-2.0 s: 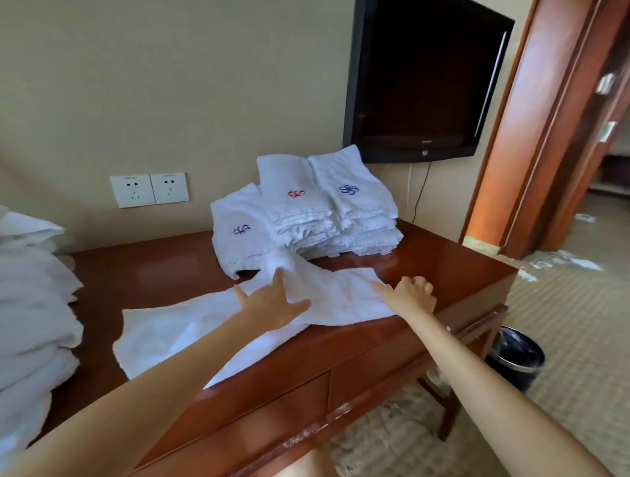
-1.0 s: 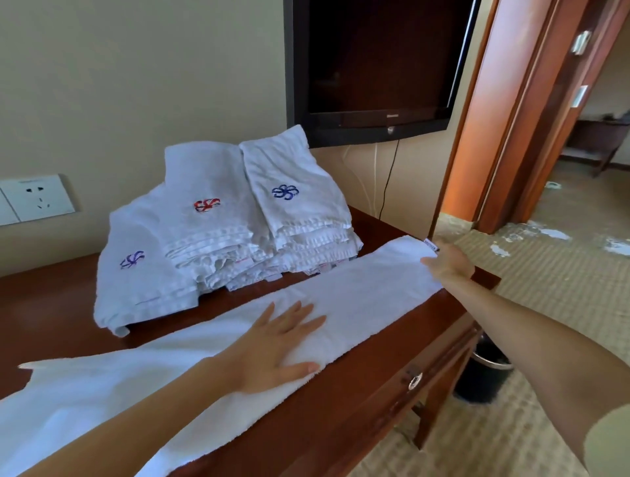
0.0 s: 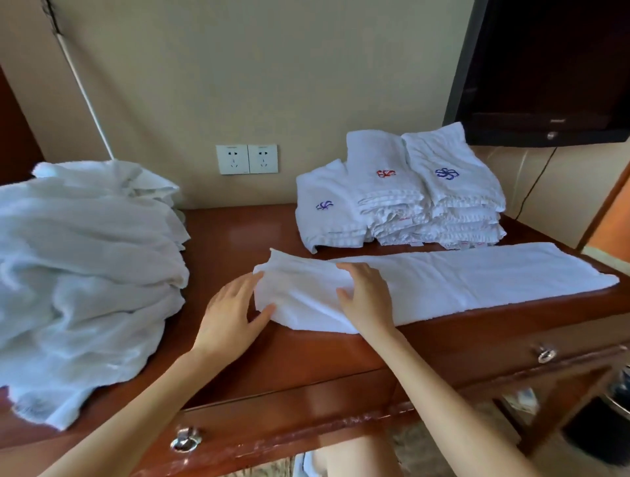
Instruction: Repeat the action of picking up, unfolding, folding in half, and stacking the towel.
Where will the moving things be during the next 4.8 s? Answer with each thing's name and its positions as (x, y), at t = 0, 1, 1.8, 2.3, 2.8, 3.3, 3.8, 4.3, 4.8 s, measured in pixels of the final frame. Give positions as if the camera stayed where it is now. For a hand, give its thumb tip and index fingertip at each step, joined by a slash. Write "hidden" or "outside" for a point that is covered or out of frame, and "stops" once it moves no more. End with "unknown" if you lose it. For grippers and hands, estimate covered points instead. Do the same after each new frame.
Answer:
white towel with red flower logo: (433, 284) (419, 290) (415, 291) (403, 291) (414, 292) (410, 299) (416, 293) (410, 289) (413, 294)
left hand: (274, 304)/(264, 272) (284, 303)/(269, 276) (273, 268)/(251, 251) (275, 267)/(247, 243) (264, 282)/(238, 249) (247, 301)/(261, 298) (237, 295)/(255, 295) (328, 322)/(330, 298) (306, 302)/(308, 306)
right hand: (341, 288)/(339, 265) (304, 290)/(295, 281) (318, 280)/(325, 257) (305, 273)/(311, 254) (301, 271)/(299, 258) (280, 322)/(285, 323) (357, 301)/(359, 279) (399, 291)/(393, 284) (400, 302)/(394, 276)

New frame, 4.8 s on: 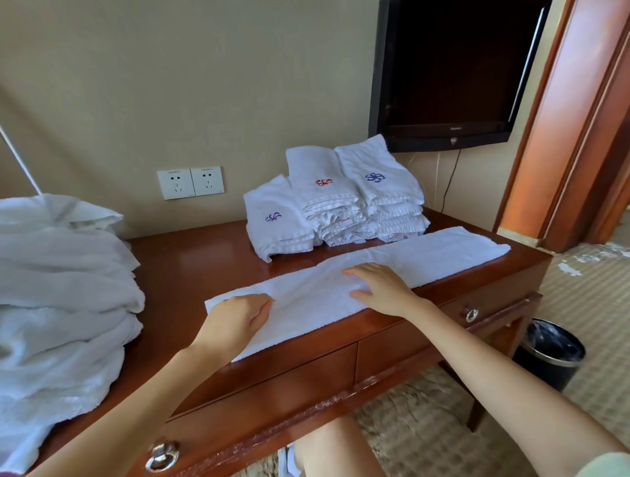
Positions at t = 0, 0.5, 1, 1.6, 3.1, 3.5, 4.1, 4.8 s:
white towel with red flower logo: (359, 280) (358, 280) (364, 280) (345, 283) (383, 261) (381, 266) (381, 268) (389, 264)
left hand: (267, 301)/(269, 307) (270, 318)/(276, 288) (244, 299)/(222, 279) (188, 293)/(179, 287) (360, 297)/(358, 265) (360, 295)/(363, 264) (374, 277)/(368, 258) (337, 263)/(321, 248)
right hand: (351, 291)/(343, 269) (350, 288)/(336, 279) (366, 287)/(365, 269) (252, 349)/(250, 300) unknown

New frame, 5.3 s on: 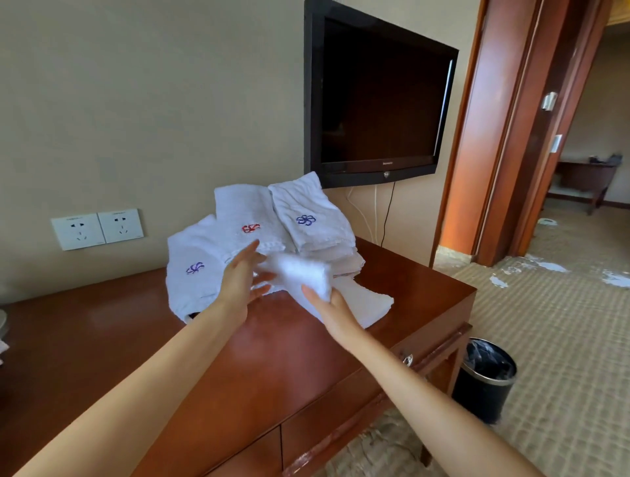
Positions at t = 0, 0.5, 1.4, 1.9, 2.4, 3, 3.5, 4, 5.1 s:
white towel with red flower logo: (320, 288) (289, 259) (279, 252) (249, 192) (254, 212) (253, 213) (246, 211) stops
left hand: (263, 251)/(267, 243) (272, 239)/(277, 222) (275, 296)/(290, 296) (244, 227)/(252, 225) (248, 232)/(241, 216) (242, 229)/(232, 217) (215, 305)/(208, 291) (42, 424)/(56, 397) outside
right hand: (299, 290)/(295, 288) (300, 193)/(294, 199) (280, 168)/(280, 177) (247, 139)/(247, 150) (242, 187)/(247, 192) (255, 192)/(264, 197) (288, 229)/(286, 233) (146, 353)/(138, 354) outside

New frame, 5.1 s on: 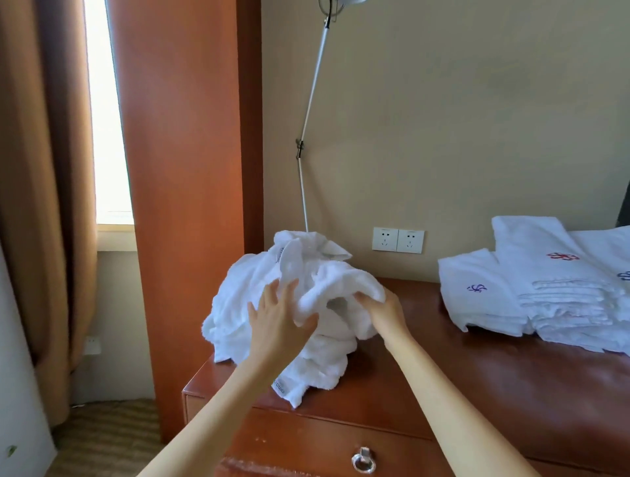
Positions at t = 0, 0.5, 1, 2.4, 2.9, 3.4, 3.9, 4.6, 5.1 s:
white towel with red flower logo: (333, 290) (414, 336) (450, 344) (468, 351) (528, 372) (530, 377) (543, 379) (546, 387) (559, 389)
heap of crumpled white towels: (266, 305) (266, 305) (266, 305) (271, 300) (279, 308) (280, 297) (312, 297) stops
left hand: (315, 309)/(296, 274) (411, 371)/(405, 336) (416, 363)/(408, 307) (315, 338)/(296, 323) (307, 336)/(285, 317) (297, 323)/(279, 305) (446, 358)/(432, 326) (405, 366)/(401, 319) (501, 402)/(497, 375)
right hand: (358, 290)/(358, 299) (506, 360)/(494, 361) (548, 368)/(564, 361) (502, 361)/(476, 335) (573, 391)/(578, 371) (558, 394)/(566, 365) (522, 385)/(510, 368) (532, 361)/(541, 368) (566, 412)/(578, 407)

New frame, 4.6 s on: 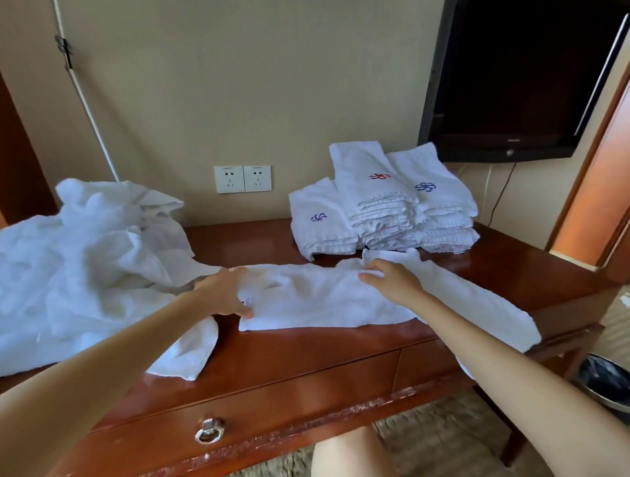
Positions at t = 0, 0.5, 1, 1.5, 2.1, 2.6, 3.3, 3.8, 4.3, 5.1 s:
white towel with red flower logo: (369, 293) (376, 293) (370, 280) (350, 238) (336, 291) (340, 272) (344, 274) (344, 300) (344, 324) (400, 303)
left hand: (253, 314)/(246, 265) (336, 319)/(333, 296) (287, 272)/(289, 271) (268, 161)/(271, 162) (295, 295)/(283, 280) (307, 287)/(290, 270) (282, 292)/(277, 281) unknown
right hand: (359, 274)/(366, 278) (381, 310)/(388, 303) (437, 304)/(426, 264) (455, 242)/(468, 226) (441, 284)/(445, 264) (415, 275)/(428, 250) (482, 293)/(458, 278) unknown

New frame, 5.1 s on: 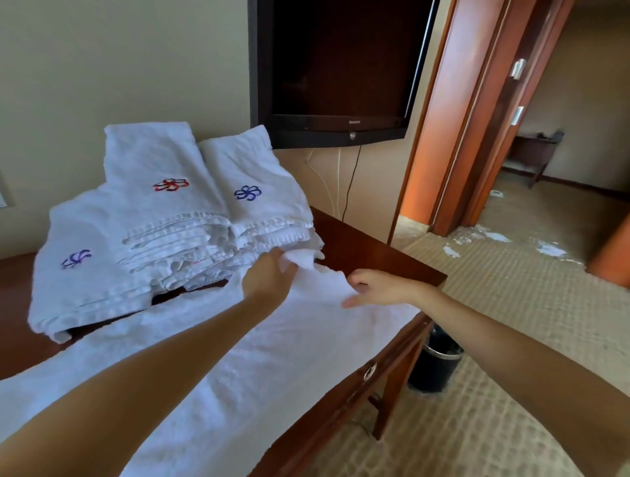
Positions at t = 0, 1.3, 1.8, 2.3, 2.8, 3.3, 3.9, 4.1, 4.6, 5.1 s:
white towel with red flower logo: (226, 369) (142, 405) (151, 402) (144, 378) (140, 385) (151, 375) (158, 373) (157, 372) (156, 372) (180, 361)
left hand: (293, 259)/(283, 252) (285, 422)/(301, 368) (230, 366)/(236, 382) (178, 338)/(165, 357) (175, 342)/(169, 348) (322, 353)/(318, 307) (313, 319)/(319, 298) (314, 321)/(322, 300) (312, 318)/(323, 300) (334, 339)/(345, 323)
right hand: (342, 303)/(355, 298) (400, 310)/(397, 314) (372, 249)/(377, 255) (343, 265)/(342, 272) (365, 278)/(384, 270) (361, 275)/(365, 272) (337, 286)/(339, 268) (348, 290)/(333, 270) (343, 285)/(349, 261) (395, 280)/(383, 279)

